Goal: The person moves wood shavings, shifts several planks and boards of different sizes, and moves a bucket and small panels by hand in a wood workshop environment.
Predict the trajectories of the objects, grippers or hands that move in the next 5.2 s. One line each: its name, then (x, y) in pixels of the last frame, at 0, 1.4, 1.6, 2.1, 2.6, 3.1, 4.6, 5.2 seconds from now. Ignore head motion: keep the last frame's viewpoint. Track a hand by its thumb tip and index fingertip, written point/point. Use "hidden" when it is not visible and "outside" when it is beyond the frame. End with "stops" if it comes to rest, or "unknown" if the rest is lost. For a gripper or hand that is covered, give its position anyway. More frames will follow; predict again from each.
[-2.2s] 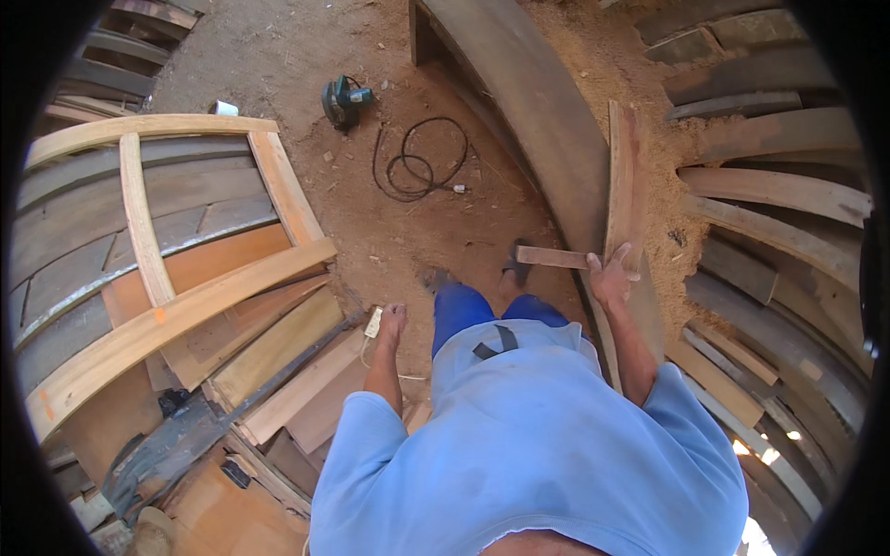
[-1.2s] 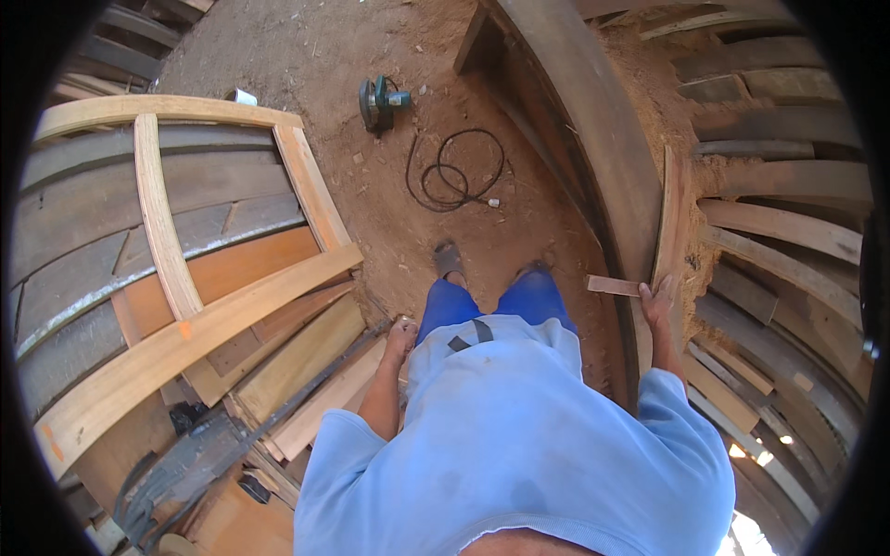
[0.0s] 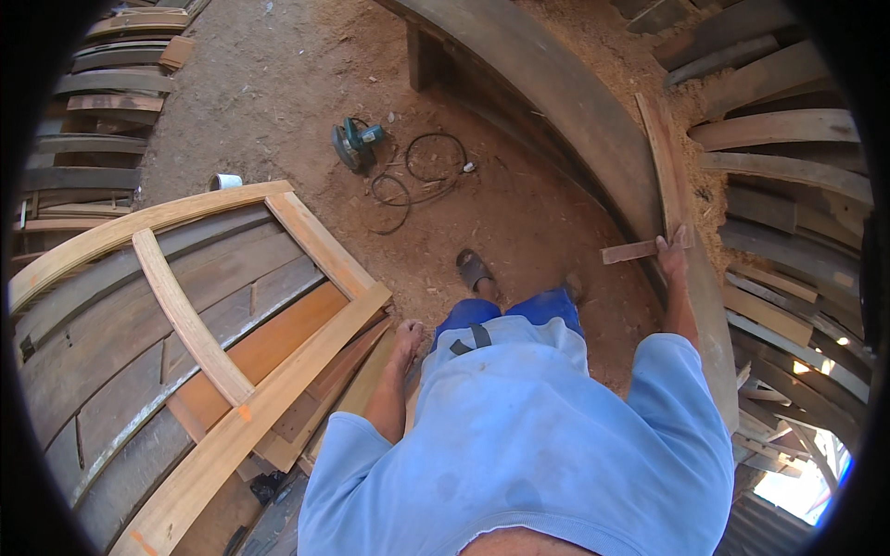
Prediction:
left hand: (421, 322)/(422, 325) (383, 212)/(387, 216) (381, 184)/(383, 188) (410, 189)/(411, 195) (408, 224)/(410, 231) (387, 198)/(391, 202) (460, 281)/(464, 283) (502, 311)/(509, 311)
right hand: (660, 238)/(685, 227) (571, 122)/(609, 97) unknown

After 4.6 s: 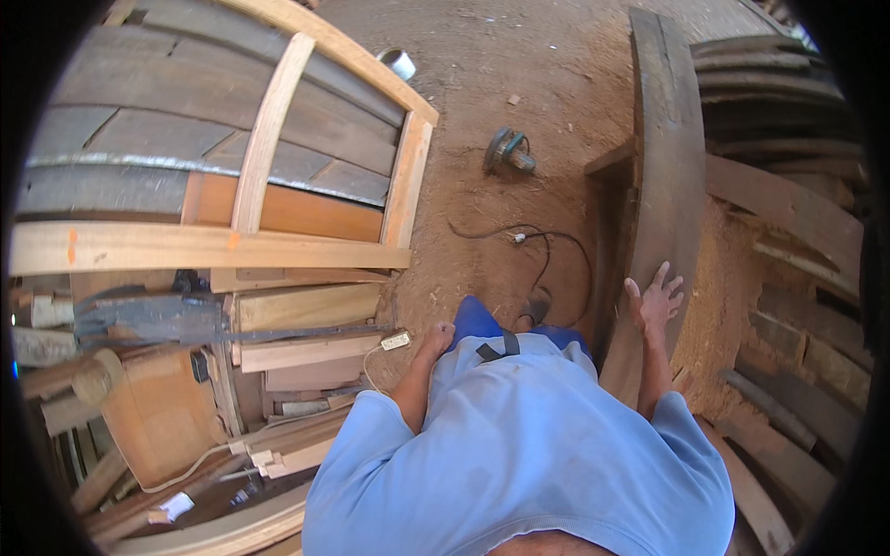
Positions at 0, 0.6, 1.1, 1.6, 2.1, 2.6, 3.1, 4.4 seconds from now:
left hand: (452, 326)/(453, 329) (452, 371)/(456, 375) (416, 394)/(421, 400) (420, 393)/(426, 396) (447, 377)/(452, 381) (418, 373)/(427, 375) (440, 425)/(448, 428) (428, 499)/(431, 494)
right hand: (632, 283)/(669, 264) (643, 275)/(676, 255) (625, 274)/(647, 263) (475, 257)/(470, 254) (504, 223)/(510, 222) (452, 260)/(458, 259) (475, 248)/(470, 246) (396, 348)/(401, 347)

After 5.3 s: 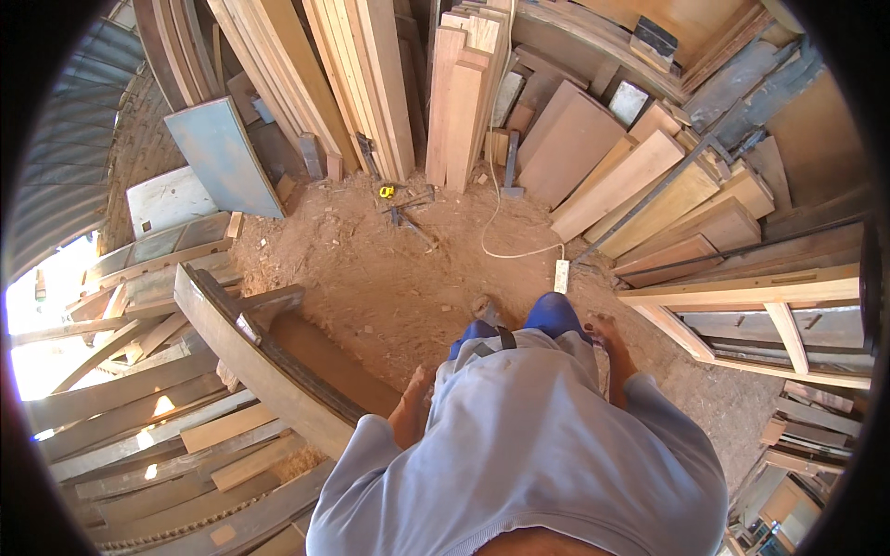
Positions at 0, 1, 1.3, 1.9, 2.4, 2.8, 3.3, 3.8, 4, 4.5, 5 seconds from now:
left hand: (438, 361)/(438, 364) (377, 333)/(379, 337) (335, 311)/(339, 313) (365, 310)/(366, 314) (403, 304)/(406, 310) (437, 251)/(436, 263) (428, 234)/(428, 244) (396, 216)/(394, 223) (378, 200)/(378, 207) (401, 175)/(401, 179) (380, 184)/(380, 191)
right hand: (590, 315)/(589, 318) (511, 229)/(513, 236) (483, 234)/(488, 240) (522, 259)/(525, 265) (546, 249)/(548, 258) (584, 218)/(584, 225) (554, 250)/(558, 255) (523, 220)/(525, 228) (506, 213)/(509, 221) (500, 262)/(504, 266) (505, 253)/(505, 260)

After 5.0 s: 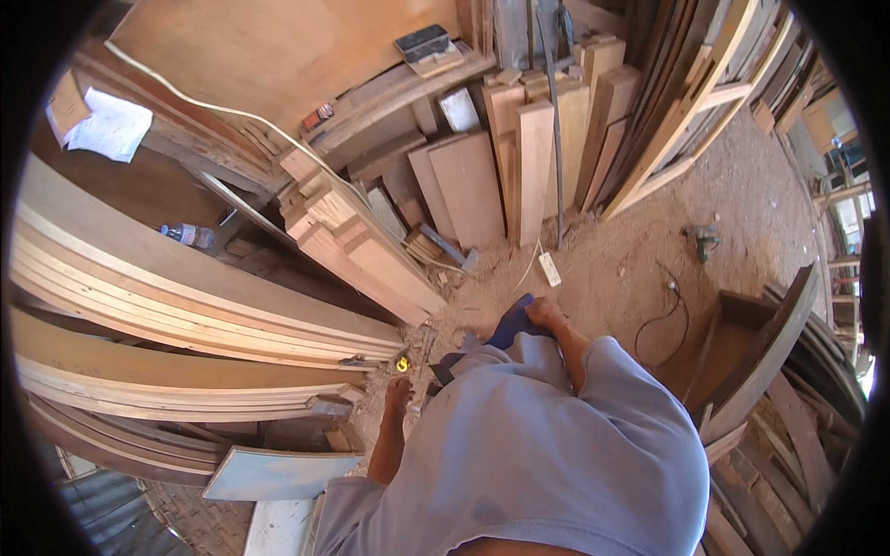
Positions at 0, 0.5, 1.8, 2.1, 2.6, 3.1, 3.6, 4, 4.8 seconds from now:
white power strip with cord: (549, 268) (549, 268) (551, 265) (575, 293) (614, 330) (561, 281) (515, 278) (609, 247) (564, 307)
left hand: (407, 379)/(412, 382) (457, 382)/(458, 386) (538, 301)/(530, 301) (577, 355)/(577, 344) (511, 368)/(511, 360) (538, 344)/(537, 327) (389, 244)/(360, 222) (346, 255)/(320, 228) (344, 256)/(319, 232)
right hand: (527, 309)/(532, 311) (559, 363)/(563, 364) (565, 378)/(583, 364) (585, 356)/(581, 355) (637, 354)/(636, 354) (570, 299)/(563, 300) (652, 278)/(649, 280) (650, 279)/(640, 280) (620, 290)/(613, 293)

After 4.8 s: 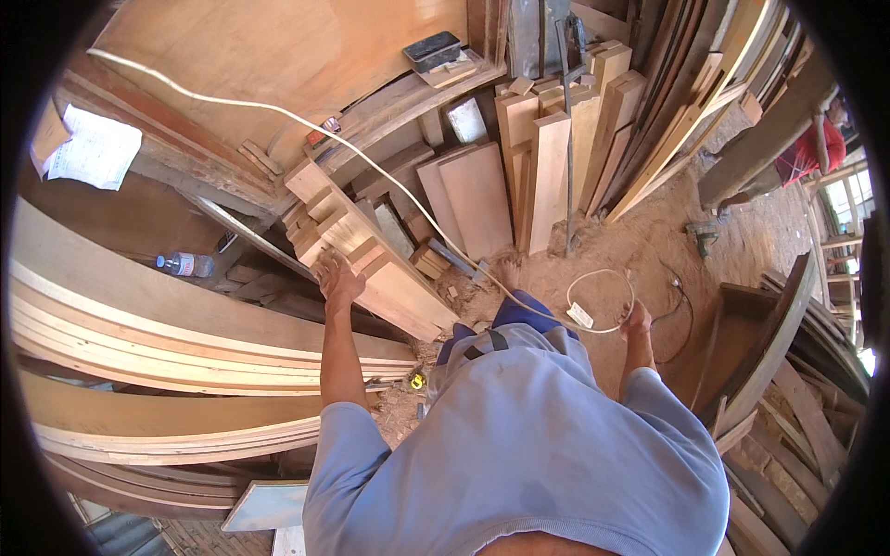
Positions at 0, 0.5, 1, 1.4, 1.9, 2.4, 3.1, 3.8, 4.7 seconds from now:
right hand: (636, 298)/(630, 301) (631, 307)/(627, 310) (619, 294)/(614, 297) (617, 310)/(614, 313) (633, 314)/(631, 317) (633, 311)/(630, 315) (620, 301)/(617, 305) (613, 293)/(610, 298) (625, 292)/(624, 297)

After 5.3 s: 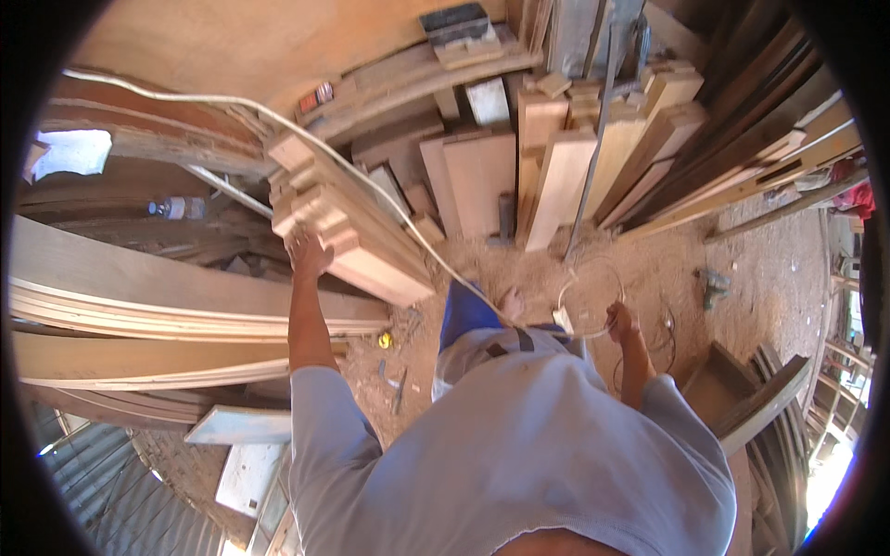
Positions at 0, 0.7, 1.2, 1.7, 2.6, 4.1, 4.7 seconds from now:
white power strip with cord: (563, 321) (558, 325) (550, 328) (553, 322) hidden hidden (503, 333)
left hand: (329, 250)/(306, 229) (330, 250)/(307, 229) (331, 251)/(307, 227) (331, 250)/(307, 227) (339, 263)/(312, 251) (417, 391)/(422, 393) (434, 390)/(434, 394)
right hand: (612, 305)/(610, 310) (605, 291)/(603, 298) (569, 264)/(567, 272) (560, 255)/(558, 263) (560, 251)/(561, 255) (545, 278)/(548, 281) (519, 243)/(517, 253)

